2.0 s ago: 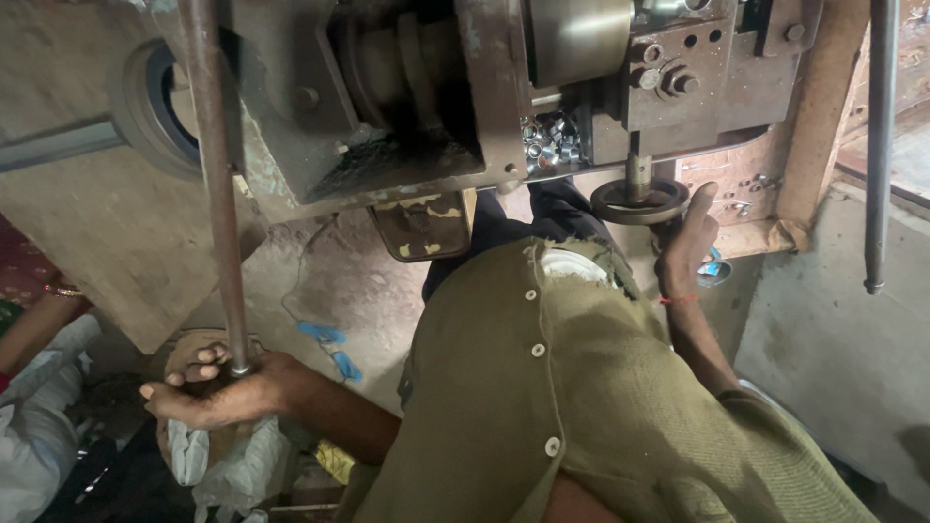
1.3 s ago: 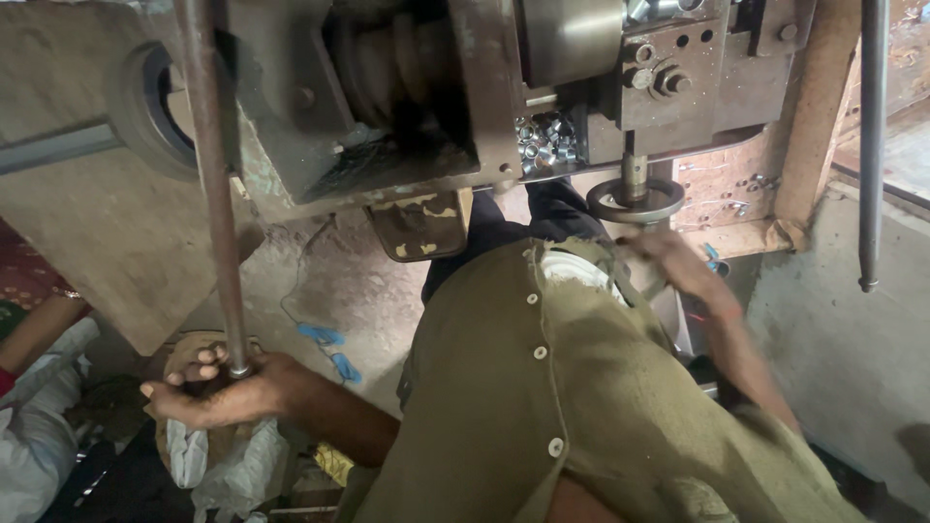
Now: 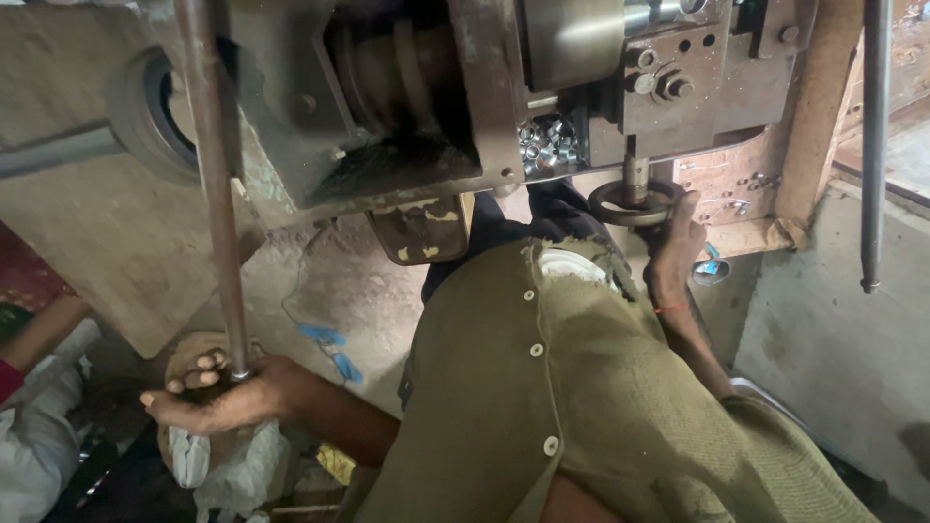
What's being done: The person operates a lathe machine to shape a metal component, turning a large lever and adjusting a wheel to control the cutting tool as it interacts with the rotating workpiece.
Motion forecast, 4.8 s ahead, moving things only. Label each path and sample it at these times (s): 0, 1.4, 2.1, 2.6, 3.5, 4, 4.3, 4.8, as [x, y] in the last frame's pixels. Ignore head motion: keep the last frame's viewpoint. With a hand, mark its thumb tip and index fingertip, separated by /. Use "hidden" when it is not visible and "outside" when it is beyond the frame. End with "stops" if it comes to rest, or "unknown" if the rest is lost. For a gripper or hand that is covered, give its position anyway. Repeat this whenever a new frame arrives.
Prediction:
left hand: [194, 374]/[147, 394] [212, 370]/[171, 392] [149, 403]/[172, 386] [154, 406]/[171, 383] [174, 401]/[169, 390] [168, 406]/[174, 382] [151, 407]/[189, 387] [154, 406]/[183, 388]
right hand: [695, 196]/[651, 196] [629, 214]/[620, 202] [647, 209]/[628, 219] [709, 195]/[658, 198] [611, 240]/[602, 225] [630, 231]/[620, 213] [596, 225]/[603, 210] [711, 195]/[655, 202]

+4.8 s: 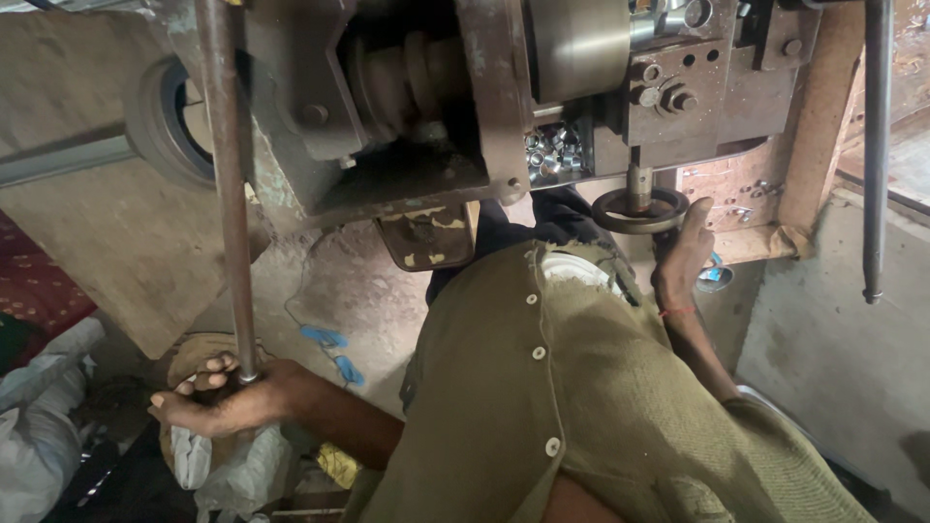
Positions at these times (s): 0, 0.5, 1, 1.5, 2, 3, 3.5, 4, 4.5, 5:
left hand: [157, 407]/[185, 389] [216, 369]/[171, 399] [222, 362]/[178, 397] [172, 409]/[178, 385] [214, 361]/[169, 407] [207, 397]/[162, 407] [199, 409]/[195, 390] [214, 365]/[167, 401] [168, 410]/[171, 391] [208, 387]/[165, 395]
right hand: [710, 199]/[654, 206] [610, 224]/[613, 218] [602, 229]/[607, 227] [644, 231]/[641, 215] [685, 208]/[650, 198] [650, 208]/[642, 209] [613, 215]/[613, 212] [609, 214]/[614, 206] [711, 203]/[660, 201] [658, 223]/[632, 232]

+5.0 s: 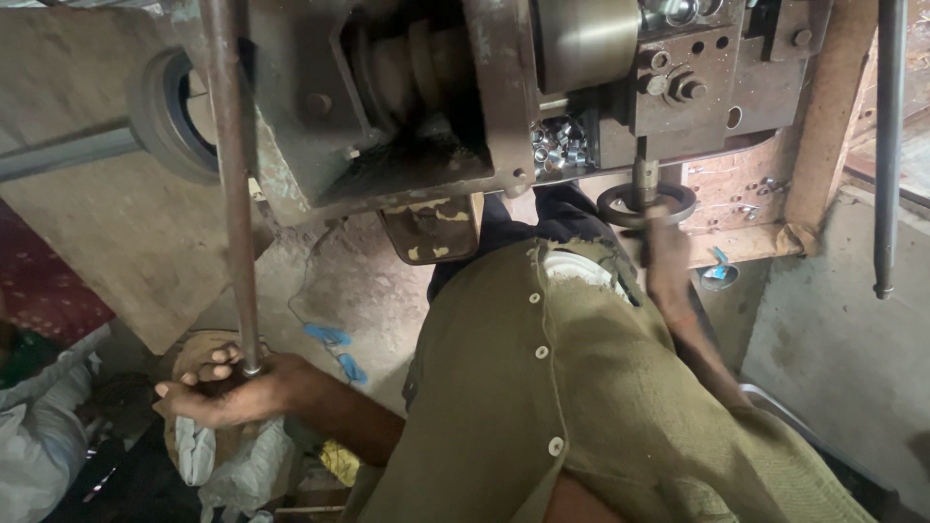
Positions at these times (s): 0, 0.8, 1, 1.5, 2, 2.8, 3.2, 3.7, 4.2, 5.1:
left hand: [207, 379]/[165, 387] [218, 371]/[177, 385] [196, 397]/[153, 397] [167, 411]/[167, 375] [180, 399]/[162, 395] [209, 362]/[164, 391] [193, 387]/[154, 392] [164, 407]/[171, 384] [154, 400]/[180, 380] [154, 397]/[170, 381]
right hand: [660, 214]/[634, 225] [633, 220]/[630, 215] [596, 226]/[593, 229] [650, 210]/[632, 217] [721, 193]/[663, 210] [621, 240]/[617, 232] [598, 216]/[602, 211] [610, 231]/[605, 223] [714, 193]/[659, 202] [625, 242]/[619, 240]

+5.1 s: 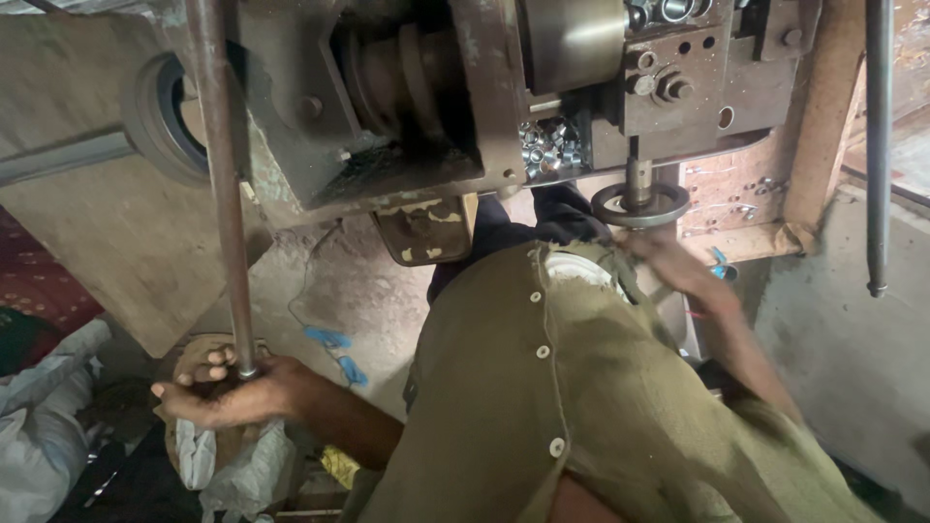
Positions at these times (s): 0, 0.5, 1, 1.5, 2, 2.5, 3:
left hand: [156, 393]/[172, 378] [163, 395]/[169, 376] [159, 397]/[163, 373] [162, 395]/[190, 380] [162, 395]/[176, 375] [231, 354]/[187, 384] [162, 396]/[183, 379]
right hand: [626, 240]/[620, 239] [597, 232]/[605, 229] [640, 216]/[622, 221] [718, 194]/[662, 203] [608, 209]/[611, 204] [630, 215]/[627, 203] [655, 207]/[654, 200]

